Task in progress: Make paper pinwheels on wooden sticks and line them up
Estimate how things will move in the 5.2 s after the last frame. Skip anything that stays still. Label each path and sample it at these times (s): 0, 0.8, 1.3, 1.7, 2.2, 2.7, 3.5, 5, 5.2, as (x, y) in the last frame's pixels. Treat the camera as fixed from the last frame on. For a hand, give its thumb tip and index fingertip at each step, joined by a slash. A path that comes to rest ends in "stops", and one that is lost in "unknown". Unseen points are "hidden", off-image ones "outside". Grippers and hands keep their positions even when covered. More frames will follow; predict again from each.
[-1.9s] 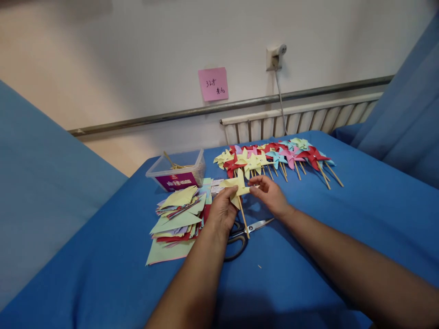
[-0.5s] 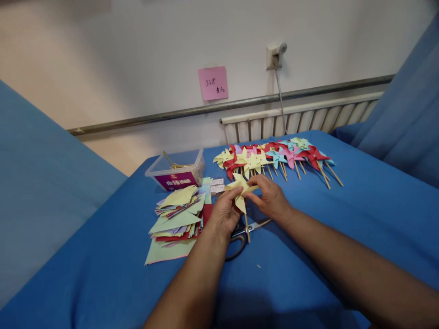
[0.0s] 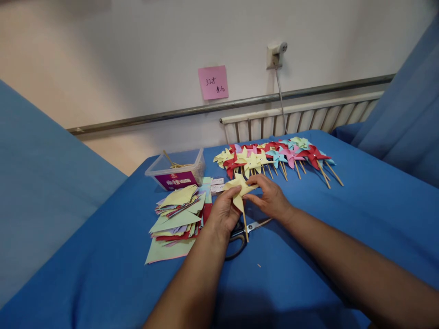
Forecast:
yellow paper pinwheel on stick: (241, 191) (240, 191) (240, 190) (241, 190) (244, 190) (245, 189) (250, 190) stops
left hand: (243, 188)/(241, 182) (243, 188)/(241, 184) (241, 187)/(239, 183) (242, 187)/(241, 183) (245, 189)/(244, 185) (249, 189)/(247, 185) (250, 188)/(252, 187) (242, 185)/(242, 191) (241, 183)/(243, 190)
right hand: (245, 195)/(247, 186) (247, 192)/(248, 191) (247, 189)/(250, 184) (247, 188)/(248, 190) (248, 186)/(252, 194) (247, 186)/(249, 189) (251, 186)/(251, 185) (247, 194)/(246, 195) (249, 191)/(247, 190)

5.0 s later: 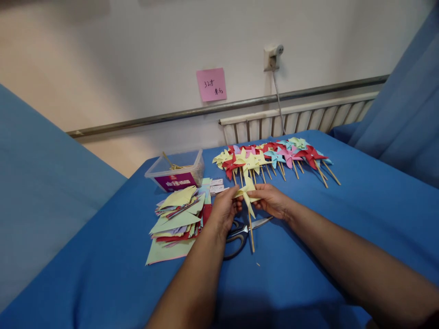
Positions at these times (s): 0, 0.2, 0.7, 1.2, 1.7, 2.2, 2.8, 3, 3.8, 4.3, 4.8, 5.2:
yellow paper pinwheel on stick: (247, 195) (248, 193) (246, 193) (241, 191) (240, 190) (240, 191) (241, 191) (241, 191) (231, 185) (231, 183) (228, 179) (265, 159)
left hand: (241, 185)/(241, 192) (240, 184)/(242, 190) (252, 190)/(249, 189) (243, 187)/(241, 187) (240, 187)/(239, 184) (241, 187)/(240, 184) (242, 187)/(242, 184) (242, 188)/(242, 184) (233, 182)/(230, 181) (231, 181)/(228, 180) (229, 180)/(226, 180) (231, 182)/(229, 181)
right hand: (246, 194)/(245, 195) (247, 191)/(245, 190) (245, 190)/(247, 192) (245, 191)/(247, 192) (245, 188)/(250, 189) (249, 183)/(252, 183) (251, 183)/(255, 186) (252, 182)/(255, 184) (240, 205)/(247, 209) (238, 206)/(246, 207) (238, 206)/(246, 206) (269, 176)/(272, 181)

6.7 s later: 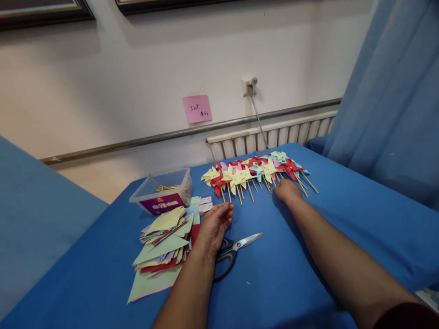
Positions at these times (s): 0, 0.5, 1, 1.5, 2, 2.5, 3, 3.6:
yellow paper pinwheel on stick: (270, 172) (262, 172) (258, 173) (264, 171) (269, 170) stops
left hand: (229, 206)/(229, 204) (230, 206)/(229, 205) (232, 207)/(231, 205) (233, 206)/(231, 206) (234, 208)/(232, 206) (233, 208)/(232, 207) (234, 209)/(233, 210) (239, 217)/(238, 209)
right hand: (277, 189)/(279, 190) (269, 186)/(270, 190) (264, 188)/(268, 192) (271, 185)/(273, 189) (278, 185)/(279, 187) (277, 186)/(280, 187) (237, 211)/(235, 210) (236, 223)/(231, 217)

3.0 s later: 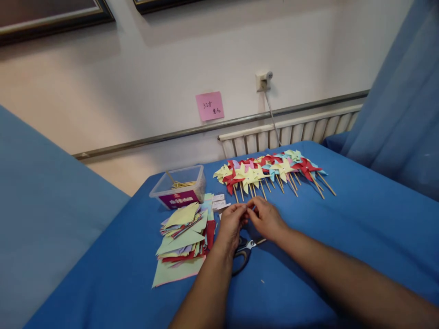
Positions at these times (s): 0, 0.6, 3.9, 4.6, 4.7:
left hand: (248, 207)/(246, 208) (252, 214)/(252, 206) (176, 174)/(171, 170) (162, 171)/(162, 169) (162, 169)/(161, 168)
right hand: (251, 209)/(248, 208) (249, 220)/(243, 214) (243, 226)/(243, 226) stops

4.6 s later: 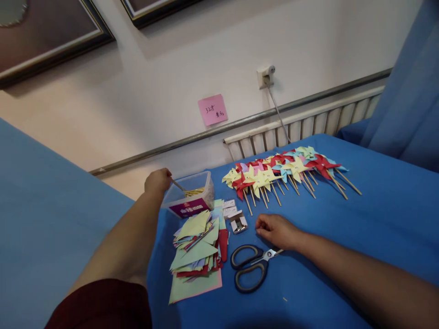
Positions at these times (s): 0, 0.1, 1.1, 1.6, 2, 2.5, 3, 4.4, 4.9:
wooden stick: (178, 186) (177, 185) (269, 206) (268, 220) (273, 237) (269, 245) (268, 243) (272, 251) (272, 251)
yellow paper square: (194, 225) (194, 225) (194, 225) (194, 225) (194, 225) (194, 225) (202, 225) (268, 225) (266, 214)
left hand: (170, 179)/(171, 177) (170, 177)/(170, 176) (246, 213)/(249, 223) (276, 239)/(274, 252) (267, 238)/(260, 256) (213, 219)/(201, 216) (210, 223)/(203, 223) (253, 235)/(261, 228) (260, 216)/(256, 214)
right hand: (258, 232)/(258, 231) (259, 232)/(258, 231) (261, 211)/(256, 204) (265, 204)/(266, 207) (263, 225)/(263, 217) (260, 229)/(261, 228) (261, 231)/(261, 231) (266, 206)/(260, 206) (267, 202)/(263, 197)

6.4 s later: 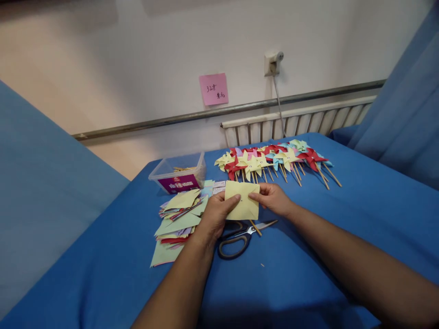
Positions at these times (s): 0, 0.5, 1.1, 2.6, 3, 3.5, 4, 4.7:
yellow paper square: (242, 200) (231, 192) (231, 193) (236, 188) (237, 188) (237, 188) (238, 190) (249, 210)
left hand: (242, 195)/(243, 194) (233, 191)/(232, 187) (233, 191)/(233, 187) (244, 196)/(240, 189) (245, 196)/(240, 189) (245, 196)/(241, 189) (244, 196)/(239, 188) (250, 211)/(248, 199)
right hand: (249, 195)/(252, 199) (243, 213)/(238, 201) (242, 215)/(235, 205) (249, 199)/(250, 203) (248, 199)/(249, 203) (248, 199)/(249, 204) (251, 196)/(250, 191) (246, 210)/(247, 199)

